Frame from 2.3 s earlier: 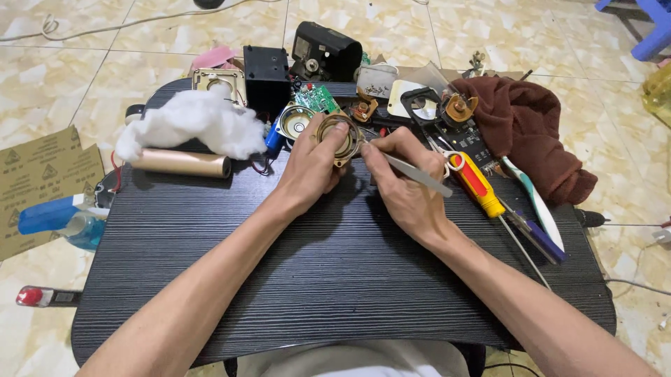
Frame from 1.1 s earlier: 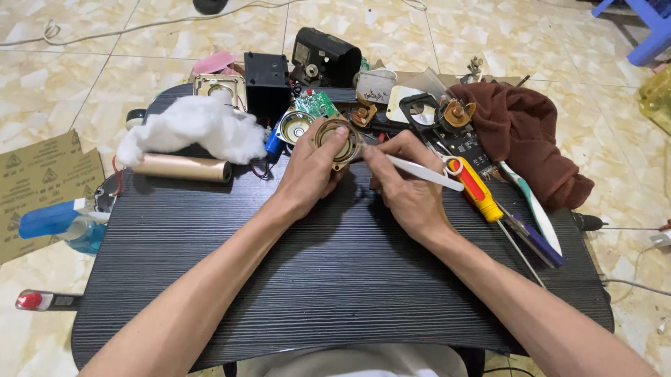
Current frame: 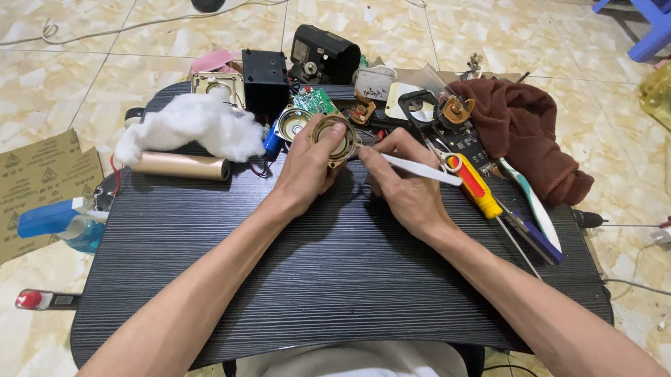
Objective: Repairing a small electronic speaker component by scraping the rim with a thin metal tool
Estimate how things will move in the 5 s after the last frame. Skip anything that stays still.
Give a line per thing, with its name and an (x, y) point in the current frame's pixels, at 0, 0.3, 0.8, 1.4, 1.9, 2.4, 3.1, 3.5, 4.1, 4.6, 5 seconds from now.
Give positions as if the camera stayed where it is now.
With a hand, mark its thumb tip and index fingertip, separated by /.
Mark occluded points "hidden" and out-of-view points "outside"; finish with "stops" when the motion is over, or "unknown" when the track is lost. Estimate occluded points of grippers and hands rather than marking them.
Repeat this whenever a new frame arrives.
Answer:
small round brass speaker frame: (333, 139) (335, 140) (337, 139) (341, 139) (344, 147) (348, 153) (348, 154) (345, 155) (350, 152) (344, 138) (346, 146)
left hand: (339, 122)/(345, 132) (344, 127)/(343, 139) (345, 128)/(347, 139) (346, 129)/(352, 144) (354, 136)/(358, 153) (360, 145)/(361, 163) (364, 151)/(362, 168) (356, 141)/(361, 158) (354, 156)/(363, 149) (348, 129)/(360, 135) (353, 134)/(353, 161)

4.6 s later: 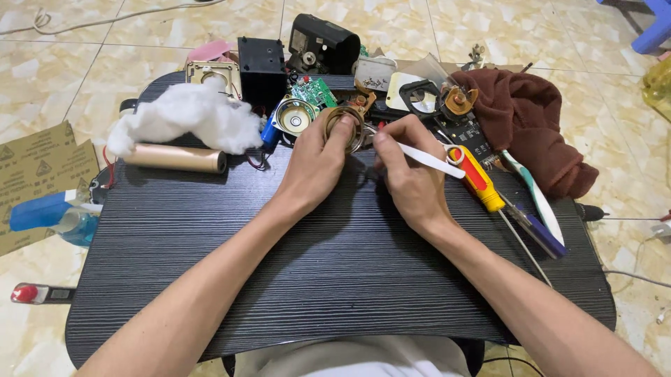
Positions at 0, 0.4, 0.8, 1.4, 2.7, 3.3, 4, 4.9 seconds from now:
small round brass speaker frame: (344, 129) (346, 137) (339, 131) (345, 138) (349, 149) (347, 139) (351, 143) (340, 131)
thin metal tweezers: (416, 154) (414, 160) (410, 163) (414, 162) (407, 171) (424, 155) (423, 154) (416, 160)
left hand: (347, 120)/(360, 126) (353, 125)/(353, 153) (347, 114)/(346, 154) (350, 125)/(353, 155) (358, 152)/(352, 176) (355, 147)/(357, 141) (364, 154)/(362, 152) (352, 128)/(352, 141)
right hand: (372, 133)/(373, 142) (372, 136)/(371, 141) (366, 140)/(369, 147) (373, 136)/(373, 145) (366, 138)/(369, 147) (380, 124)/(376, 126) (371, 133)/(372, 133) (372, 136)/(371, 139)

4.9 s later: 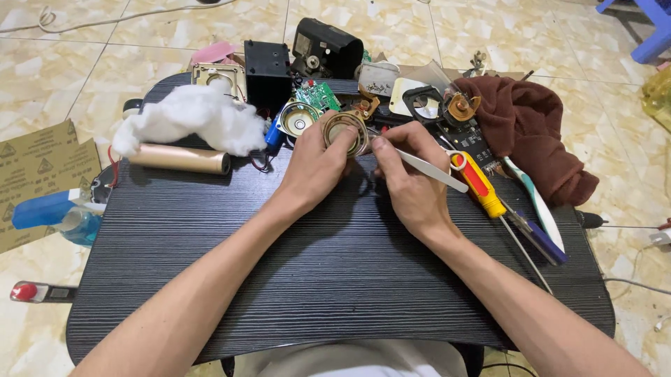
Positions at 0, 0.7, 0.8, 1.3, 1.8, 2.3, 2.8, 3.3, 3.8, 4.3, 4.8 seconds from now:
small round brass speaker frame: (345, 134) (346, 137) (350, 139) (355, 150) (351, 148) (354, 149) (350, 146) (357, 152) stops
thin metal tweezers: (419, 164) (411, 169) (411, 167) (413, 166) (414, 172) (414, 169) (410, 173) (406, 179) stops
left hand: (357, 132)/(357, 145) (354, 136)/(358, 147) (358, 140)/(365, 151) (370, 152)/(359, 175) (361, 139)/(368, 163) (365, 144)/(369, 159) (354, 138)/(364, 152) (363, 144)/(366, 163) (362, 143)/(366, 163) (356, 139)/(364, 157) (354, 139)/(366, 156)

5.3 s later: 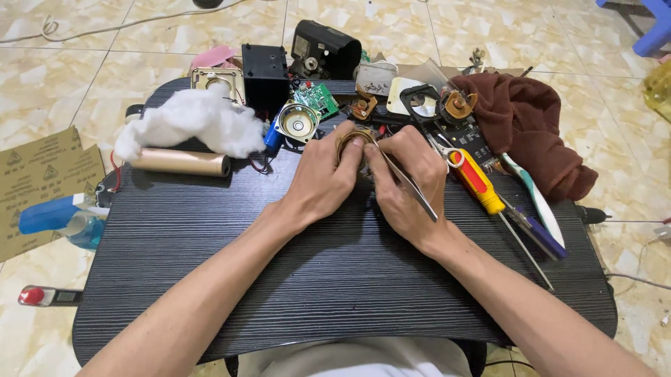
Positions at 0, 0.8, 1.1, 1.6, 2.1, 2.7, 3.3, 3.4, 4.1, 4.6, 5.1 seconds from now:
small round brass speaker frame: (356, 151) (361, 154) (359, 152) (355, 150) (353, 150) (353, 156) (343, 139) (344, 138) (343, 138) (343, 138) (340, 129)
thin metal tweezers: (405, 180) (406, 178) (406, 177) (404, 176) (407, 174) (408, 177) (408, 172) (410, 171) (404, 170) (409, 160) (417, 159)
left hand: (354, 143)/(365, 155) (360, 149)/(370, 155) (360, 147)/(369, 157) (355, 142)/(367, 156) (356, 143)/(367, 157) (362, 149)/(364, 167) (346, 131)/(356, 146) (345, 128)/(356, 141) (345, 134)/(351, 138) (346, 134)/(349, 141) (346, 127)/(348, 131)
right hand: (367, 142)/(373, 156) (366, 142)/(372, 156) (366, 143)/(372, 157) (365, 142)/(371, 156) (366, 141)/(374, 155) (362, 144)/(369, 156) (363, 144)/(372, 155) (363, 144)/(372, 155) (365, 145)/(368, 152) (369, 143)/(368, 149) (367, 145)/(366, 144)

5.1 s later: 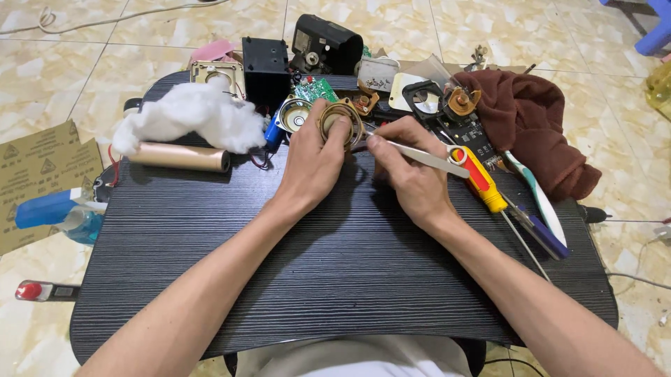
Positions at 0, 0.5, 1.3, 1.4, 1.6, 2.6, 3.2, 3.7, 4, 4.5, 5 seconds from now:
thin metal tweezers: (418, 155) (413, 155) (411, 157) (412, 160) (412, 157) (406, 168) (394, 167) (397, 167) (394, 168) (389, 175) (382, 181)
left hand: (347, 122)/(349, 126) (351, 127)/(349, 126) (352, 128)/(351, 122) (351, 127)/(348, 122) (353, 127)/(349, 122) (353, 123)/(344, 119) (342, 125)/(354, 113) (342, 124)/(354, 113) (331, 119)/(340, 112) stops
right hand: (368, 141)/(367, 140) (368, 140)/(365, 139) (370, 138)/(368, 142) (368, 144)/(367, 149) (369, 138)/(367, 141) (361, 150)/(363, 154) (353, 150)/(356, 155) (356, 146)/(355, 154) (352, 145)/(352, 151) (350, 152)/(351, 156) (349, 158)/(348, 162)

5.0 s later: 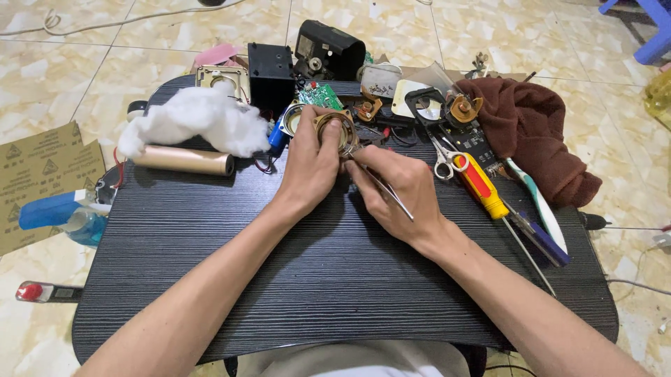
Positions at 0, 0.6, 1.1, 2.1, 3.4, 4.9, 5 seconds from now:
thin metal tweezers: (383, 185) (387, 183) (388, 189) (386, 184) (394, 175) (394, 177) (389, 186)
left hand: (335, 125)/(337, 117) (339, 125)/(343, 116) (342, 125)/(346, 115) (349, 120)/(357, 114) (345, 127)/(359, 103) stops
right hand: (350, 162)/(350, 166) (352, 157)/(355, 160) (352, 159)/(353, 163) (360, 156)/(362, 153) (367, 151)/(367, 150) (369, 151)/(369, 152) (362, 162)/(362, 162)

